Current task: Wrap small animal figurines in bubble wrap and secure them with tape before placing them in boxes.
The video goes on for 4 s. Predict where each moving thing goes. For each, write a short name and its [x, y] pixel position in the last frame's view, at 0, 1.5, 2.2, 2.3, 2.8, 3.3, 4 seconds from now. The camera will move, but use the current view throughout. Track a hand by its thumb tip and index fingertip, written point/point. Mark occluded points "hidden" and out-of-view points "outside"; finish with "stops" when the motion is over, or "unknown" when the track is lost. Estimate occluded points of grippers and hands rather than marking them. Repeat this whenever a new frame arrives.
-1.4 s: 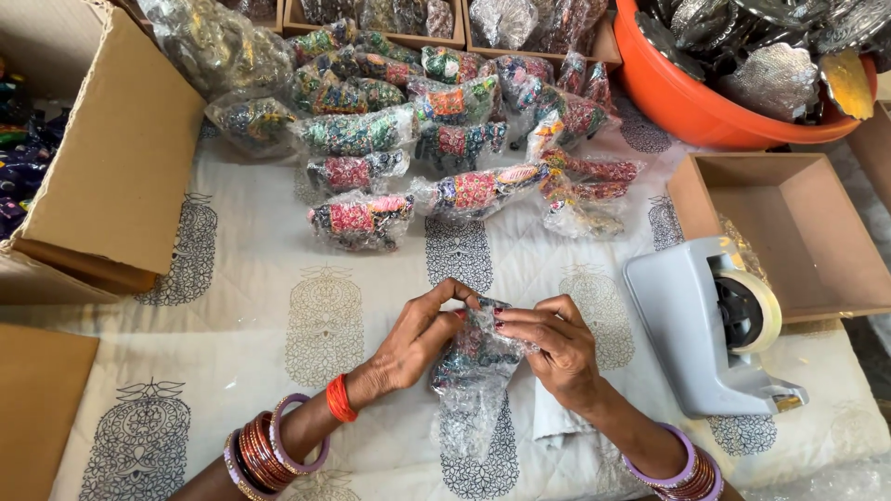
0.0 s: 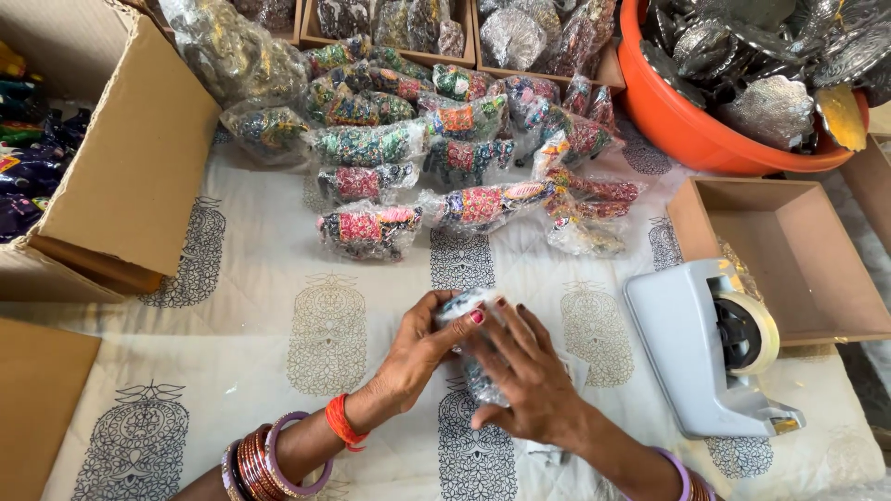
left hand: [470, 314]/[468, 301] [463, 300]/[466, 299] [473, 306]/[470, 304] [473, 307]/[469, 303] [472, 307]/[468, 302] [470, 307]/[465, 300] [483, 331]/[466, 306]
right hand: [478, 418]/[474, 325] [513, 379]/[480, 354] [525, 440]/[486, 409] [512, 444]/[487, 415] [489, 414]/[482, 405] [501, 423]/[480, 406] [476, 410]/[481, 393]

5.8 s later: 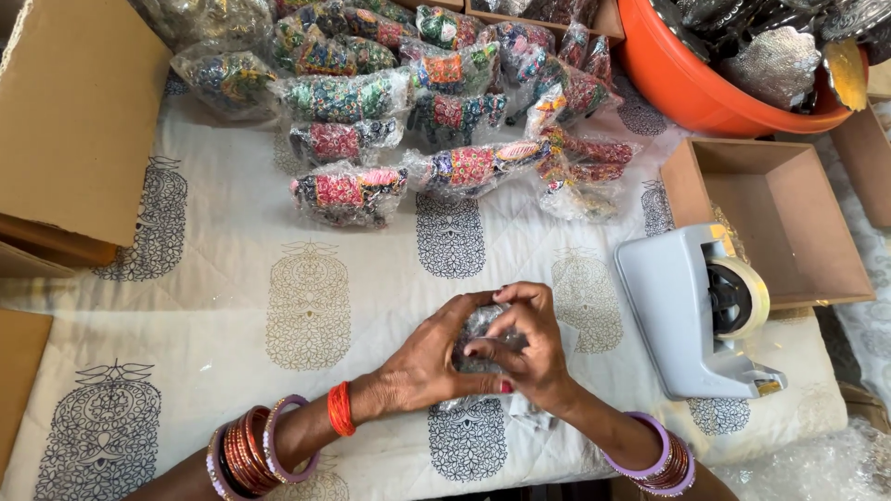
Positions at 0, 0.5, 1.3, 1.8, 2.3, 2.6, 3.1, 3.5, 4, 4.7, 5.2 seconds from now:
teal painted animal figurine in bubble wrap: [482, 348] [482, 351] [465, 303] [463, 297] [470, 296] [443, 271] [440, 266] [436, 265] [447, 272] [441, 263] [436, 255]
left hand: [501, 376]/[495, 296] [492, 346]/[500, 291] [468, 299]/[461, 246] [468, 295]/[455, 239] [476, 312]/[466, 247] [436, 265]/[413, 237] [439, 268]/[406, 257] [444, 272]/[408, 260] [458, 285]/[428, 268] [441, 267]/[413, 258] [437, 265]/[409, 252]
right hand: [471, 350]/[493, 332] [507, 320]/[500, 276] [488, 330]/[494, 298] [491, 326]/[489, 292] [480, 331]/[479, 299] [493, 323]/[507, 272] [482, 321]/[477, 306] [477, 323]/[475, 302] [500, 301]/[505, 291] [487, 318]/[488, 297] [478, 325]/[480, 284]

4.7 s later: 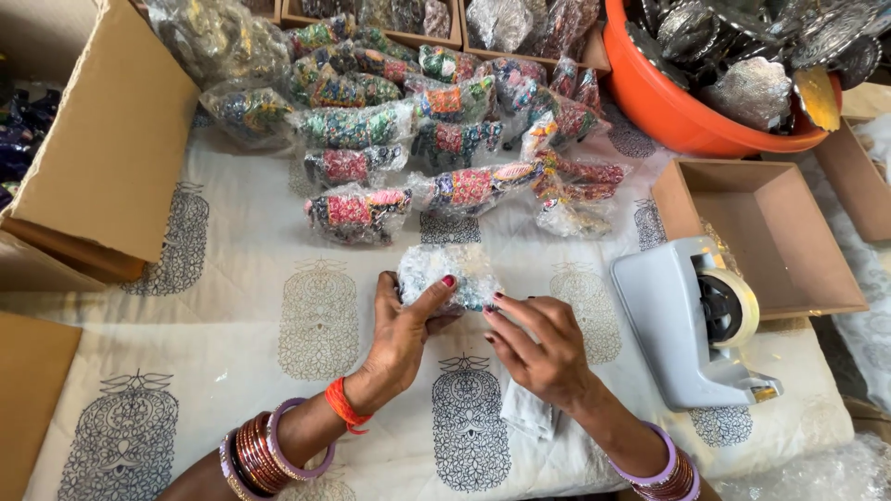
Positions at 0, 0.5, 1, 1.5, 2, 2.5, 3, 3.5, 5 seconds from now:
teal painted animal figurine in bubble wrap: [447, 278] [442, 271] [480, 311] [488, 303] [496, 303] [500, 296] [504, 295] [502, 326] [515, 362]
left hand: [447, 283]/[420, 275] [444, 280]/[416, 269] [472, 309]/[454, 288] [493, 314]/[471, 256] [476, 303]/[487, 270] [487, 299]/[484, 291] [482, 286]/[480, 275] [490, 312]/[475, 262] [514, 347]/[511, 301]
right hand: [492, 330]/[492, 310] [483, 338]/[484, 298] [526, 310]/[518, 270] [510, 317]/[501, 303] [514, 306]/[506, 293] [527, 304]/[520, 296] [524, 310]/[521, 303] [587, 295]/[583, 264] [849, 390]/[818, 370]

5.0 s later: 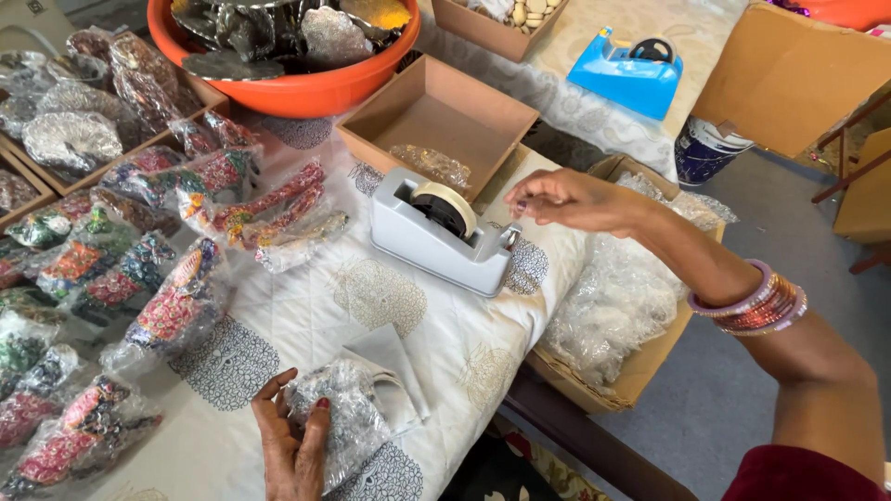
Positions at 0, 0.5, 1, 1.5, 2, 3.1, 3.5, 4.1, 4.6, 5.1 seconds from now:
teal painted animal figurine in bubble wrap: [338, 415] [341, 412] [338, 413] [330, 417] [307, 413] [311, 419] [316, 418] [326, 423] [315, 422] [292, 416]
strip of clear tape: hidden [522, 239] [521, 246] [516, 257] [430, 363] [293, 363] [294, 352] hidden hidden hidden
left hand: [322, 408]/[292, 375] [318, 408]/[286, 377] [317, 412]/[284, 379] [316, 414]/[282, 383] [286, 416]/[239, 388] [293, 407]/[248, 380] [294, 409]/[250, 380] [314, 422]/[272, 385] [281, 415]/[263, 387] [232, 409]/[233, 387]
right hand: [521, 216]/[507, 214] [537, 250]/[529, 256] [524, 269]/[516, 268] [520, 273]/[521, 266] [466, 396]/[458, 392] [328, 400]/[317, 399] [316, 411]/[308, 396] [313, 354]/[295, 287] [291, 314]/[277, 315] [297, 336]/[273, 334]

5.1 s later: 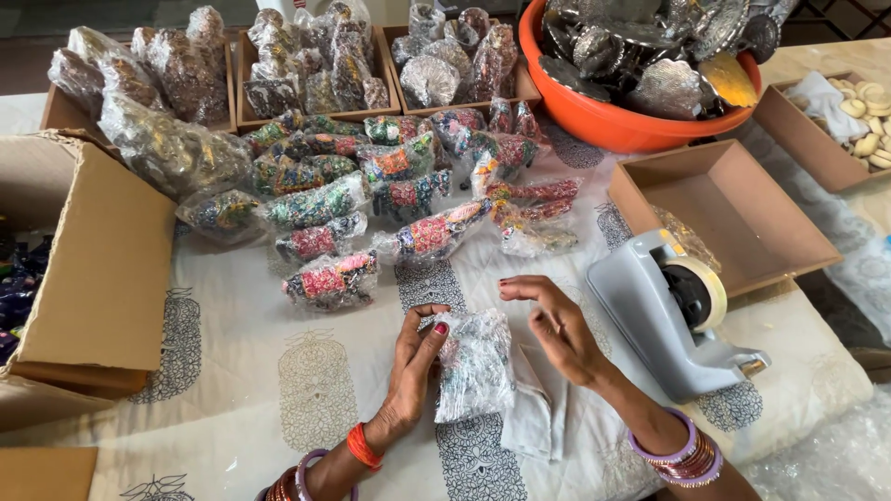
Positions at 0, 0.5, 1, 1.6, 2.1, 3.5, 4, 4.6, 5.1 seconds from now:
teal painted animal figurine in bubble wrap: [473, 365] [464, 365] [462, 383] [461, 382] [465, 384] [479, 327] [390, 365] [338, 323] [332, 318]
left hand: [443, 328]/[445, 311] [446, 330]/[444, 310] [460, 347]/[454, 319] [458, 343]/[454, 318] [464, 349]/[455, 318] [465, 369]/[458, 311] [364, 397]/[359, 345] [313, 351]/[312, 309] [325, 360]/[279, 296]
right hand: [535, 311]/[507, 295] [509, 345]/[490, 332] [493, 368]/[483, 346] [514, 362]/[484, 351] [494, 367]/[494, 355] [506, 328]/[497, 325] [468, 390]/[449, 354] [468, 380]/[451, 358] [451, 365]/[436, 321]

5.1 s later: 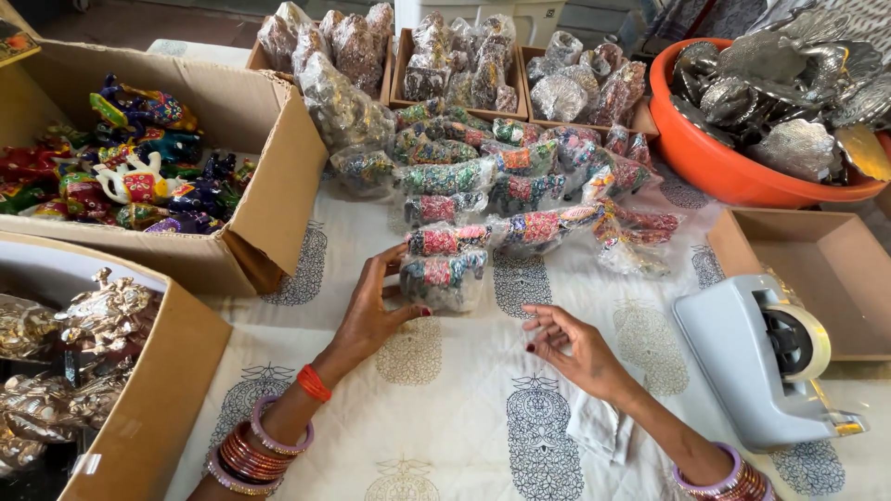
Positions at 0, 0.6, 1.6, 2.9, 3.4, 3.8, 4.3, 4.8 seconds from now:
left hand: [427, 313]/[406, 248] [425, 308]/[407, 246] [419, 317]/[419, 273] [423, 319]/[424, 268] [423, 313]/[420, 267] [424, 306]/[414, 250] [419, 295]/[410, 252] [401, 322]/[346, 270]
right hand: [530, 352]/[524, 310] [479, 306]/[503, 251] [475, 316]/[466, 294] [472, 319]/[467, 298] [470, 318]/[475, 284] [478, 310]/[486, 277] [477, 312]/[480, 274] [513, 296]/[548, 235]

